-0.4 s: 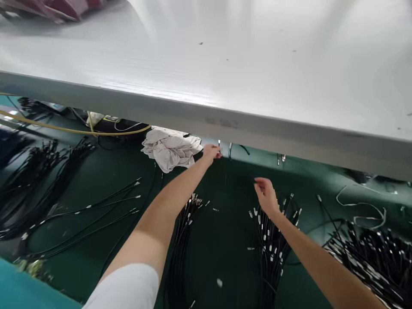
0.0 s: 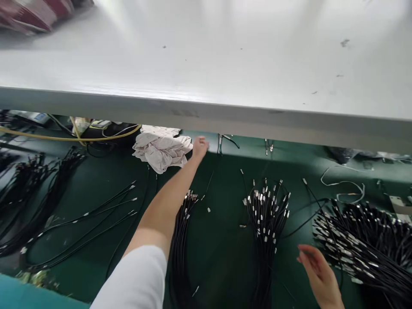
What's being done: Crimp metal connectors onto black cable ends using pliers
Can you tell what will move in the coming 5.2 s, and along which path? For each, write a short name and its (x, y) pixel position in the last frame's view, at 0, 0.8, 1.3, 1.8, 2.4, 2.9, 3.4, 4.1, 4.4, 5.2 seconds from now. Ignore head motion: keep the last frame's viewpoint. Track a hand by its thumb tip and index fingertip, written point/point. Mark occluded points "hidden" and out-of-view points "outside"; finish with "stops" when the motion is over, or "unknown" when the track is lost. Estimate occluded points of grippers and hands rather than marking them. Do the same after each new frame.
long black cable with metal ends: (303, 225) (303, 225) (303, 225) (303, 225) outside outside outside outside outside outside
left hand: (210, 143)/(210, 142) outside outside outside outside outside outside outside outside (229, 246)/(231, 246)
right hand: (301, 259)/(301, 249) outside unknown

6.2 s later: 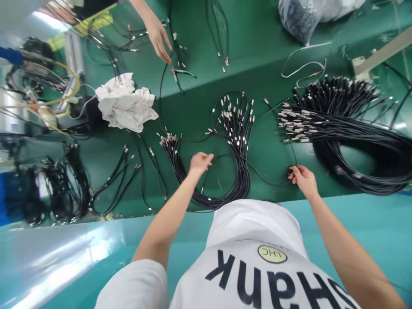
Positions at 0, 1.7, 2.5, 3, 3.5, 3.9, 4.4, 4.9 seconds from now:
long black cable with metal ends: (265, 180) hidden (263, 187) stops
black cable with silver connector: (200, 189) (222, 190) (217, 200) (233, 183) (245, 192) (251, 201) (255, 195) (264, 197)
left hand: (215, 157)/(210, 158) (210, 181)/(206, 182) (222, 180)/(225, 179) (240, 190)/(243, 189) (248, 204)/(251, 203) (256, 214)/(261, 211) (254, 211)/(257, 209) (244, 211)/(245, 215)

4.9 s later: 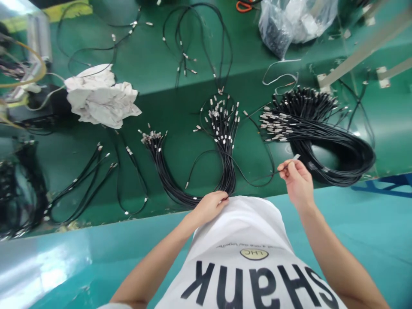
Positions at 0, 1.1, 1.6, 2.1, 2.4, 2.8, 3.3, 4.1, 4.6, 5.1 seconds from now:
long black cable with metal ends: (251, 183) (251, 183) (251, 183) (251, 183) (251, 183) (251, 183) (251, 188) (256, 172) (272, 154) (264, 193)
black cable with silver connector: (248, 191) hidden hidden (235, 206) (234, 200) (240, 201) (234, 205) (245, 209) (242, 160) (245, 187)
left hand: (228, 201)/(228, 205) (180, 215)/(173, 222) (194, 200)/(189, 201) (230, 173)/(219, 156) (219, 167)/(213, 155) (220, 155)/(221, 146) (227, 164)/(230, 163) (250, 189)/(251, 188) (236, 166)/(241, 166) (199, 143)/(198, 147)

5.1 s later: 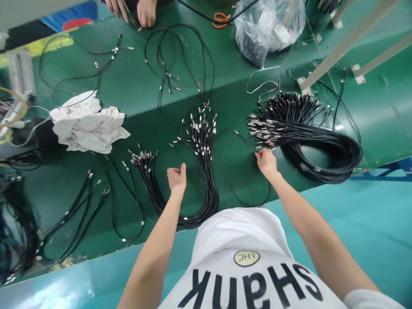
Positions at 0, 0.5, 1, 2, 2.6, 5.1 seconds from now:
black cable with silver connector: (238, 202) (252, 193) (270, 246) (261, 219) (259, 232) (269, 221)
left hand: (187, 164)/(187, 168) (257, 173)/(258, 176) (271, 214)/(270, 217) (258, 212)/(257, 211) (252, 207)/(253, 208) (154, 230)/(161, 222)
right hand: (256, 154)/(259, 155) (247, 211)/(253, 209) (278, 202)/(271, 196) (277, 198)/(277, 207) (272, 213)/(263, 205) (291, 161)/(286, 171)

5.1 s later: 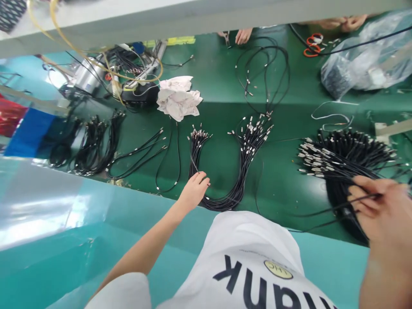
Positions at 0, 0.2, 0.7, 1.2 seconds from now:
black cable with silver connector: (322, 223) (309, 220) (285, 206) (279, 182)
left hand: (207, 186)/(212, 184) (211, 198)/(215, 200) (196, 151)/(198, 150) (275, 156)/(281, 154)
right hand: (376, 179)/(360, 188) (320, 177)/(315, 181) (292, 174)/(291, 184) (274, 174)/(275, 181)

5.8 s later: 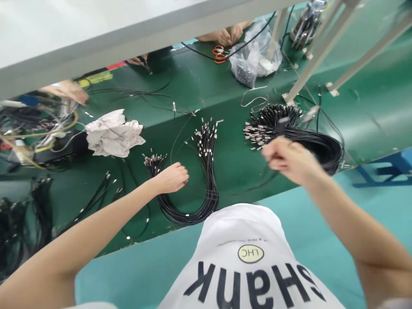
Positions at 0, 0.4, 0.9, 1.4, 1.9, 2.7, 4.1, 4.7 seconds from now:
black cable with silver connector: hidden (236, 176) (238, 176) (241, 175) (232, 181) (235, 186) (236, 188) (228, 190)
left hand: (188, 182)/(187, 183) (230, 161)/(231, 158) (229, 154)/(228, 156) (239, 160)/(238, 161) (229, 156)/(230, 160) (238, 167)/(236, 164) (237, 171)/(235, 169) (230, 172)/(231, 175)

